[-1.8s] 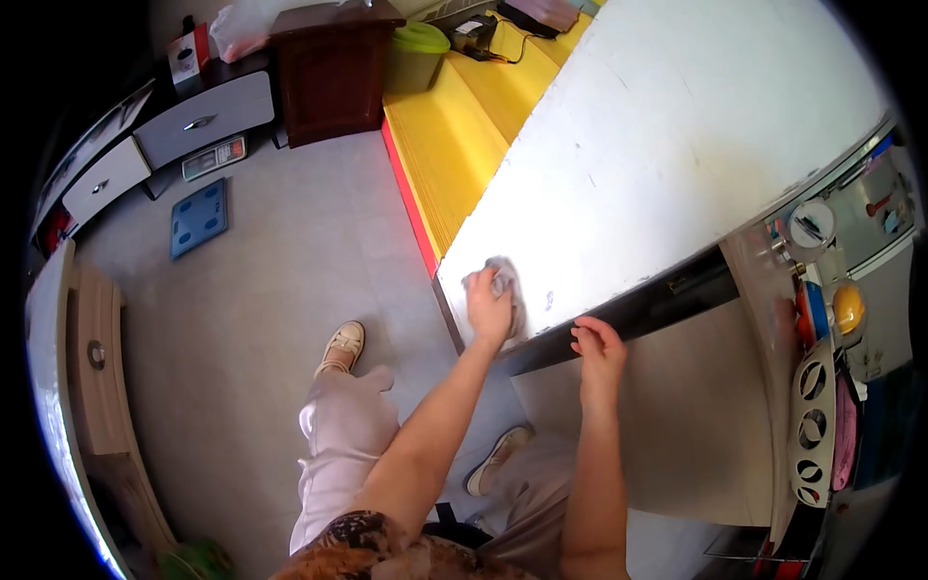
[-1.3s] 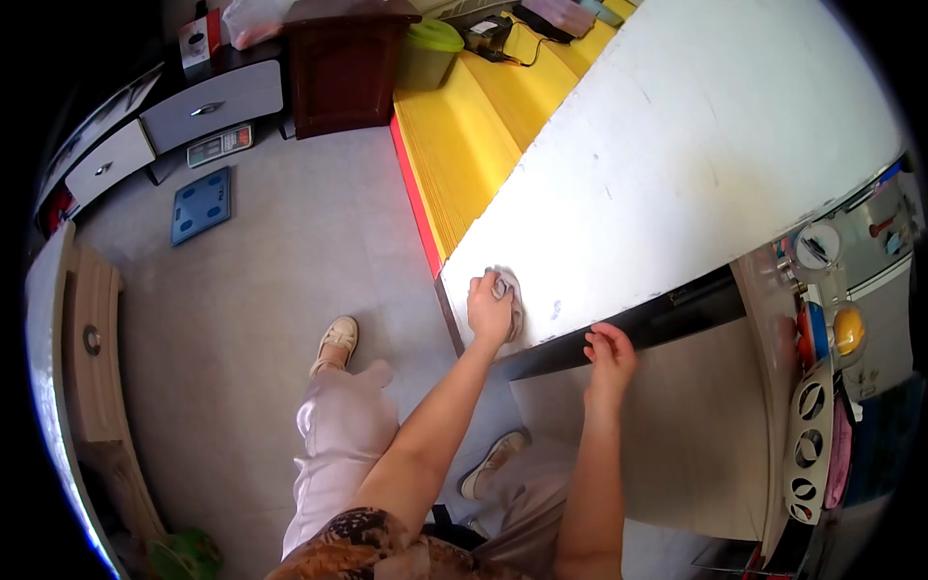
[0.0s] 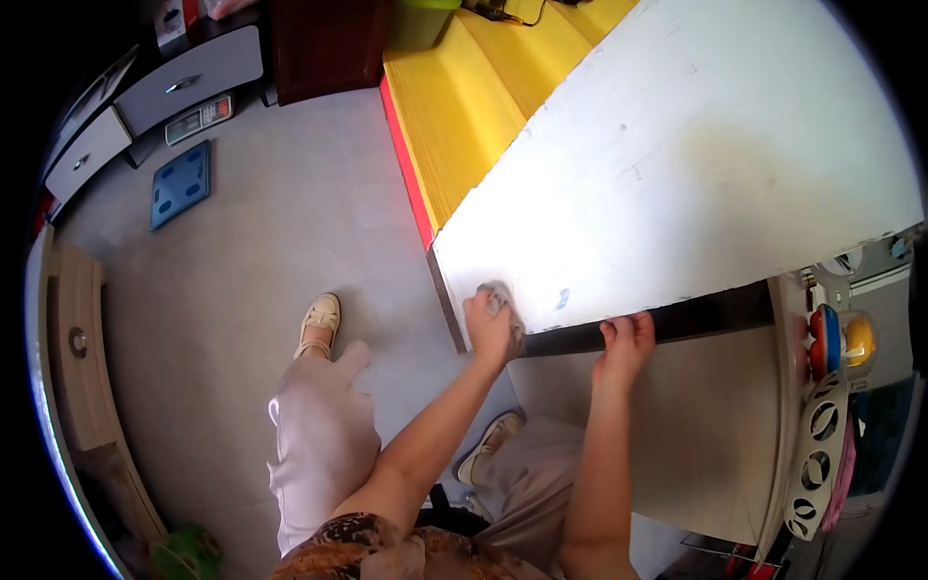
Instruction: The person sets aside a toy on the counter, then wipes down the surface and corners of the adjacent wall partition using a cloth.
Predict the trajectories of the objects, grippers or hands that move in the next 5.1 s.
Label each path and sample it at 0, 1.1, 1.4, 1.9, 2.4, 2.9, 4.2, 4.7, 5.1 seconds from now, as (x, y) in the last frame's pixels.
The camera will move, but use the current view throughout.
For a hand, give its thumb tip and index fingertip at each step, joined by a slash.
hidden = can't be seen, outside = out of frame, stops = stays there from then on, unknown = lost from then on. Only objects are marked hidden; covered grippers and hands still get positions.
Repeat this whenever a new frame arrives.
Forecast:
gray cloth: (503, 310) (539, 220) (461, 253) (461, 237) (461, 219) (450, 224) (521, 208) (454, 259) (544, 246)
left hand: (505, 307)/(493, 294) (541, 237)/(529, 212) (467, 247)/(454, 241) (490, 206)/(480, 189) (469, 216)/(454, 208) (457, 222)/(444, 215) (523, 225)/(511, 204) (450, 245)/(440, 243) (545, 265)/(534, 242)
right hand: (616, 313)/(625, 311) (624, 311)/(636, 299) (623, 309)/(626, 303) (634, 324)/(644, 317) (639, 330)/(648, 323) (635, 330)/(647, 324) (641, 323)/(643, 316) stops

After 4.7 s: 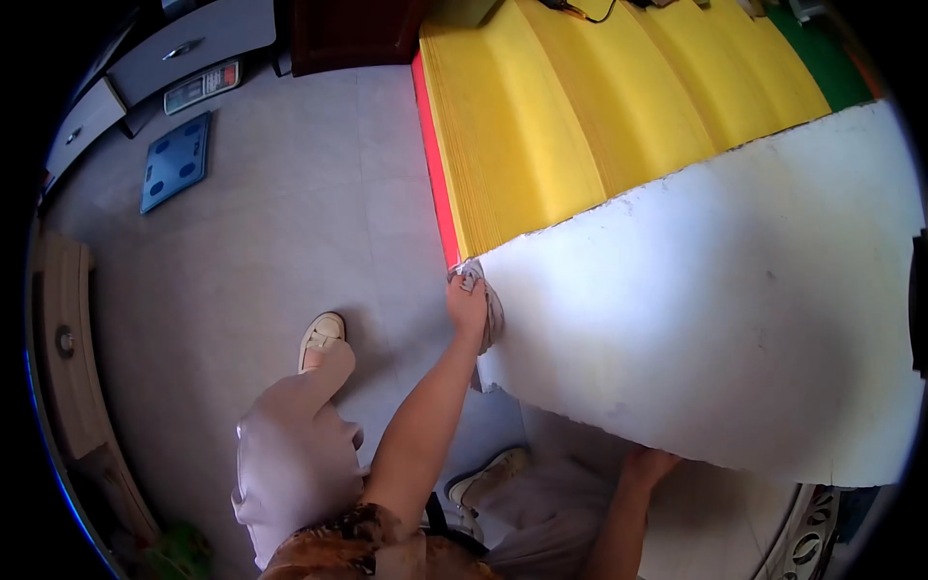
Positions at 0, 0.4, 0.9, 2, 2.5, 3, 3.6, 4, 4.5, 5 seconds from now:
gray cloth: (481, 297) (610, 355) (499, 312) (572, 325) (570, 322) (513, 371) (555, 404) (498, 374) (546, 338) (583, 356)
left hand: (480, 281)/(468, 275) (604, 374)/(600, 350) (506, 314)/(492, 304) (582, 350)/(580, 330) (582, 329)/(576, 308) (519, 365)/(510, 350) (564, 409)/(553, 389) (502, 356)/(487, 347) (552, 341)/(539, 322) (588, 368)/(582, 349)
right hand: (674, 423)/(682, 409) (676, 422)/(684, 408) (672, 421)/(682, 406) (598, 467)/(599, 456) (595, 476)/(597, 466) (583, 465)/(584, 455) (592, 459)/(593, 447) (582, 457)/(583, 447) (576, 456)/(579, 443) (563, 453)/(565, 437)

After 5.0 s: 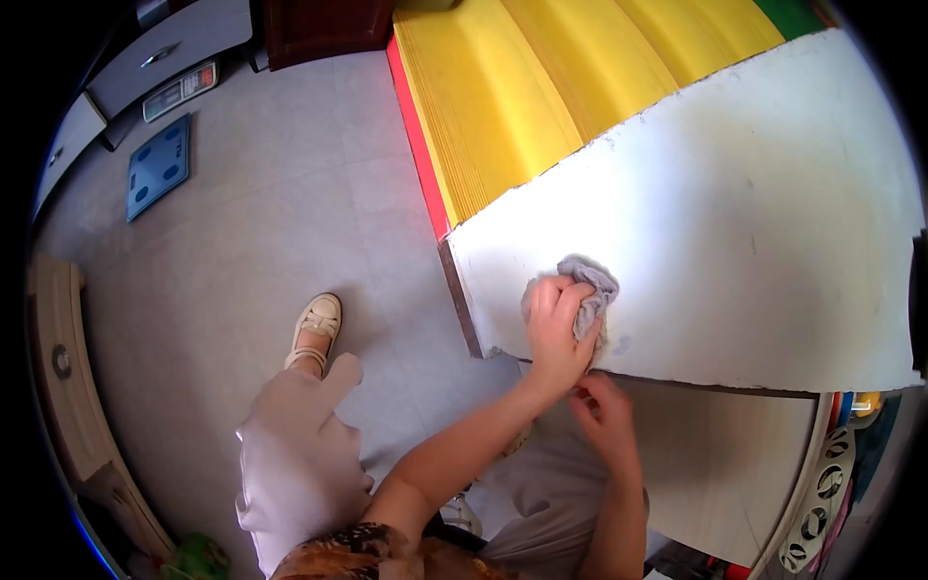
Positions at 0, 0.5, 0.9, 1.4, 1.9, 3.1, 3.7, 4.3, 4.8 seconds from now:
gray cloth: (583, 293) (523, 264) (569, 253) (580, 281) (507, 252) (527, 237) (749, 239) (665, 334) (578, 345)
left hand: (589, 305)/(580, 285) (527, 256)/(511, 245) (573, 257)/(561, 237) (584, 290)/(576, 266) (508, 230)/(493, 220) (537, 210)/(521, 192) (742, 255)/(766, 233) (670, 336)/(671, 305) (592, 327)/(581, 299)
right hand: (574, 398)/(574, 381) (572, 402)/(571, 385) (564, 405)/(564, 386) (556, 406)/(555, 384) (563, 409)/(561, 387) (570, 417)/(570, 392) (587, 433)/(590, 409) stops

